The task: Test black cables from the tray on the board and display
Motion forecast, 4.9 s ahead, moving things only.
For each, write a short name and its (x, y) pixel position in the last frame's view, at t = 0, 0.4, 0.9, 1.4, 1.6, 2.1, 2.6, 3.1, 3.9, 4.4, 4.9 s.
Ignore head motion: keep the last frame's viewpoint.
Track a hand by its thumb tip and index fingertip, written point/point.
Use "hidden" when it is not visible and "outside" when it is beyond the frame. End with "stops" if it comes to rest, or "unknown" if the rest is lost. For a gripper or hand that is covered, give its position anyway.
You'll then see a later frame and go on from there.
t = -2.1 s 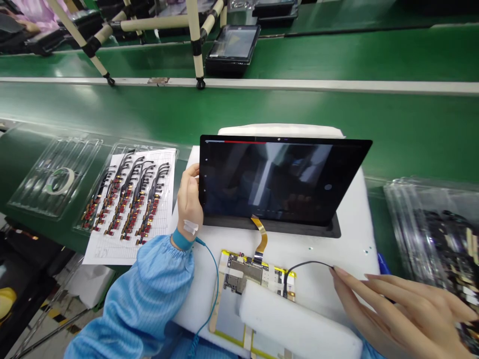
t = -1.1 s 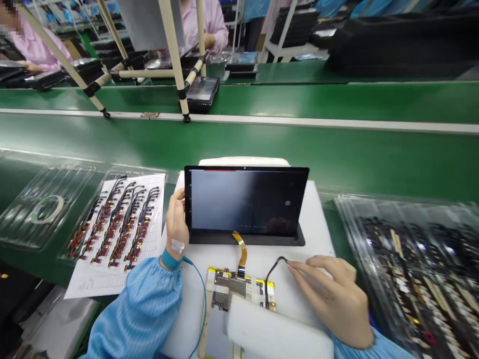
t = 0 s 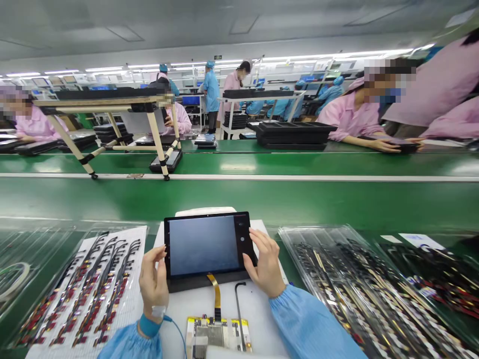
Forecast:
left hand: (160, 259)/(163, 249) (154, 248)/(153, 240) (158, 249)/(163, 244) stops
right hand: (244, 249)/(248, 231) (241, 259)/(237, 241) (245, 254)/(236, 247) (249, 254)/(251, 239) (251, 252)/(257, 234) (251, 251)/(258, 232) (251, 251)/(257, 231) (250, 258)/(248, 250) (233, 279)/(222, 275) (232, 275)/(221, 273) (240, 268)/(229, 264)

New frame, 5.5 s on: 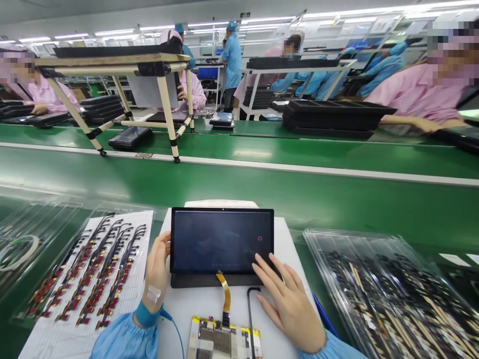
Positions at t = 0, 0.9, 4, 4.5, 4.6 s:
black flex cable: (250, 315) (250, 315) outside outside hidden
left hand: (162, 238)/(170, 232) (156, 239)/(160, 229) unknown
right hand: (262, 286)/(253, 267) (268, 294)/(256, 286) outside/(365, 358) outside outside

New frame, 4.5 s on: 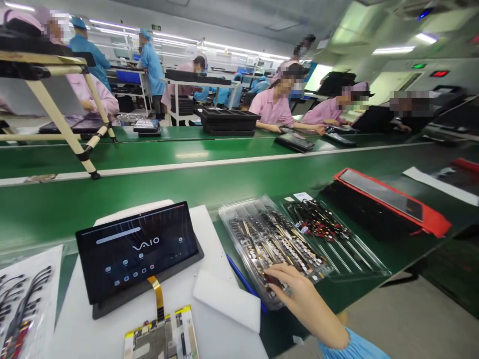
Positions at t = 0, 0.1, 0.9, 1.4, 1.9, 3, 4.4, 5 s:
black flex cable: hidden (255, 260) (199, 301) (187, 302) (185, 304) (177, 303) stops
white foam block: (227, 299) (227, 299) (227, 299) (227, 299) (227, 299) (227, 299) (204, 345) (200, 351)
right hand: (270, 274)/(261, 272) (268, 276)/(262, 277) (216, 345)/(208, 337) (198, 335)/(189, 332) (197, 339)/(186, 339) (209, 332)/(195, 315) (209, 347)/(190, 311) (186, 244)/(187, 222)

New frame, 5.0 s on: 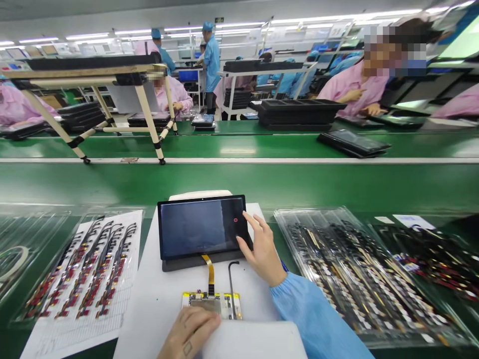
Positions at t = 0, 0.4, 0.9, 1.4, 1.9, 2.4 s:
white foam block: (251, 341) (252, 334) (253, 332) (253, 331) (253, 336) (254, 338)
left hand: outside/(218, 315) outside/(218, 315) (210, 358)/(219, 315) (212, 356)/(219, 314) outside/(218, 317) outside/(218, 315)
right hand: (240, 237)/(245, 215) (232, 236)/(226, 217) (240, 228)/(244, 208) (239, 227)/(238, 206) (251, 269)/(247, 269) (241, 262)/(239, 264)

